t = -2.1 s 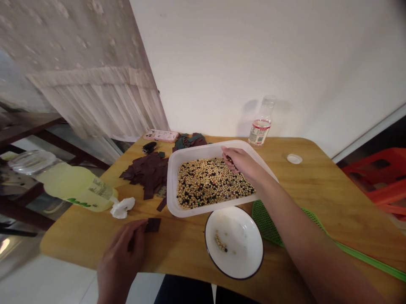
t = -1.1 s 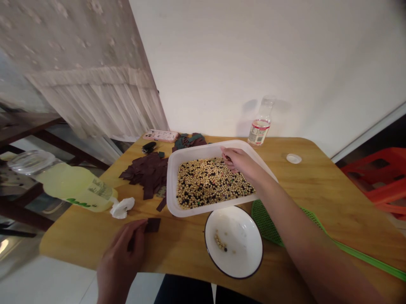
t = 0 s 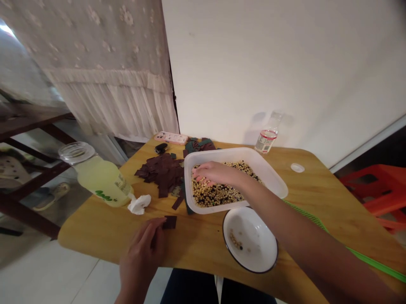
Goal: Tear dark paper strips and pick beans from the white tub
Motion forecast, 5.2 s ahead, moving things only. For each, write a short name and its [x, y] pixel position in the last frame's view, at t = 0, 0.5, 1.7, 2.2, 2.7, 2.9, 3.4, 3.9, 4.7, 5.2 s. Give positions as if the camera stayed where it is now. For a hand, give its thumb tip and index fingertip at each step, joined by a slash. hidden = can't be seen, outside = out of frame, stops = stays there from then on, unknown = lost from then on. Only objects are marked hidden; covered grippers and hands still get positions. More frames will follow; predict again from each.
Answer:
handful of yellow and black beans: hidden [203, 186] [219, 178] [215, 186] [215, 187] hidden hidden hidden hidden hidden
left hand: [160, 227]/[163, 219] [159, 227]/[164, 219] [160, 231]/[163, 221] [159, 231]/[164, 221] [160, 230]/[164, 220] [159, 230]/[164, 220] [159, 230]/[164, 219] [157, 217]/[160, 205] [184, 149]/[182, 144] [189, 152]/[188, 147]
right hand: [193, 173]/[193, 179] [205, 203]/[194, 178] [212, 181]/[209, 177] [215, 184]/[206, 186] [210, 181]/[204, 183] [210, 185]/[205, 184] [208, 197]/[203, 194] [219, 185]/[216, 179] [261, 178]/[257, 178] [254, 182]/[251, 180]

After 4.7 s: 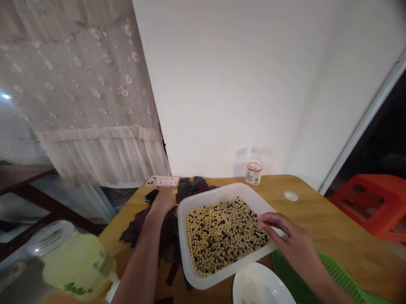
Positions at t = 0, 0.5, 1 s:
right hand: [263, 222]/[260, 221] [258, 227]/[254, 225] [258, 231]/[253, 227]

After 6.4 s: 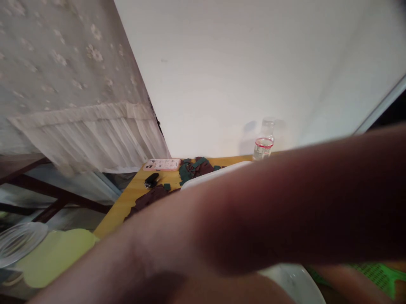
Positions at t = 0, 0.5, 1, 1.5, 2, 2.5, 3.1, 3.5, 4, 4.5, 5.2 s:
dark brown paper strip: hidden hidden outside [260, 205] [275, 218] [275, 218] [276, 218] [276, 216] [274, 213] [276, 217] [280, 212]

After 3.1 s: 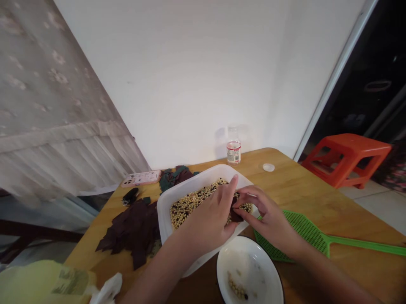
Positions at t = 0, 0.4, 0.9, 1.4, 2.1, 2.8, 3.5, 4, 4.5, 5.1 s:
dark brown paper strip: [235, 214] [236, 212] [233, 209] [235, 213] [235, 208] [238, 211] [246, 230] [247, 228] stops
left hand: [234, 221]/[238, 178] [233, 222]/[238, 178] [234, 221]/[234, 175] [236, 222]/[234, 176] [235, 222]/[228, 171] [238, 224]/[232, 176] [247, 244]/[239, 191] [250, 245]/[241, 194] [251, 241]/[239, 190] [252, 246]/[239, 191]
right hand: [240, 208]/[238, 193] [239, 211]/[235, 191] [240, 210]/[239, 192] [237, 212]/[234, 191] [242, 204]/[243, 192] [245, 201]/[243, 193] [246, 219]/[240, 197] [249, 224]/[241, 199] [247, 223]/[243, 200] [247, 222]/[245, 198]

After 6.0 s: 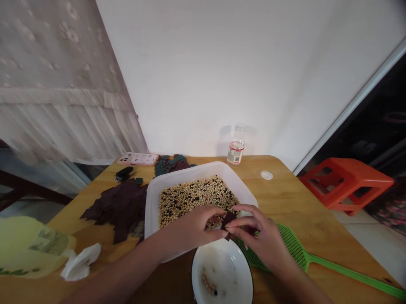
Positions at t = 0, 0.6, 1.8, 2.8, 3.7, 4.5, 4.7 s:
dark brown paper strip: [228, 223] [216, 204] [214, 208] [216, 210] [215, 212] [215, 214] [217, 210]
left hand: [229, 234]/[231, 217] [218, 208]/[220, 208] [214, 210]/[211, 217] [218, 211]/[217, 212] [217, 214]/[219, 214] [218, 217]/[220, 220] [218, 212]/[220, 213]
right hand: [230, 225]/[232, 210] [218, 203]/[232, 203] [222, 216]/[242, 223] [226, 210]/[247, 220] [224, 213]/[231, 213] [222, 215]/[226, 199] [225, 213]/[233, 206]

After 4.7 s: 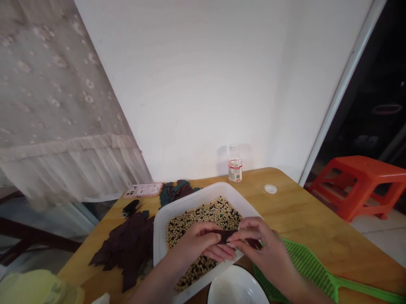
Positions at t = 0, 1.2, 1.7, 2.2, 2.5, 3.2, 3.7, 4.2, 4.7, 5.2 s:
right hand: [233, 240]/[240, 230] [234, 237]/[247, 237] [233, 239]/[245, 238] [233, 240]/[243, 242] [233, 241]/[244, 244] [232, 241]/[243, 243] [232, 242]/[241, 243] stops

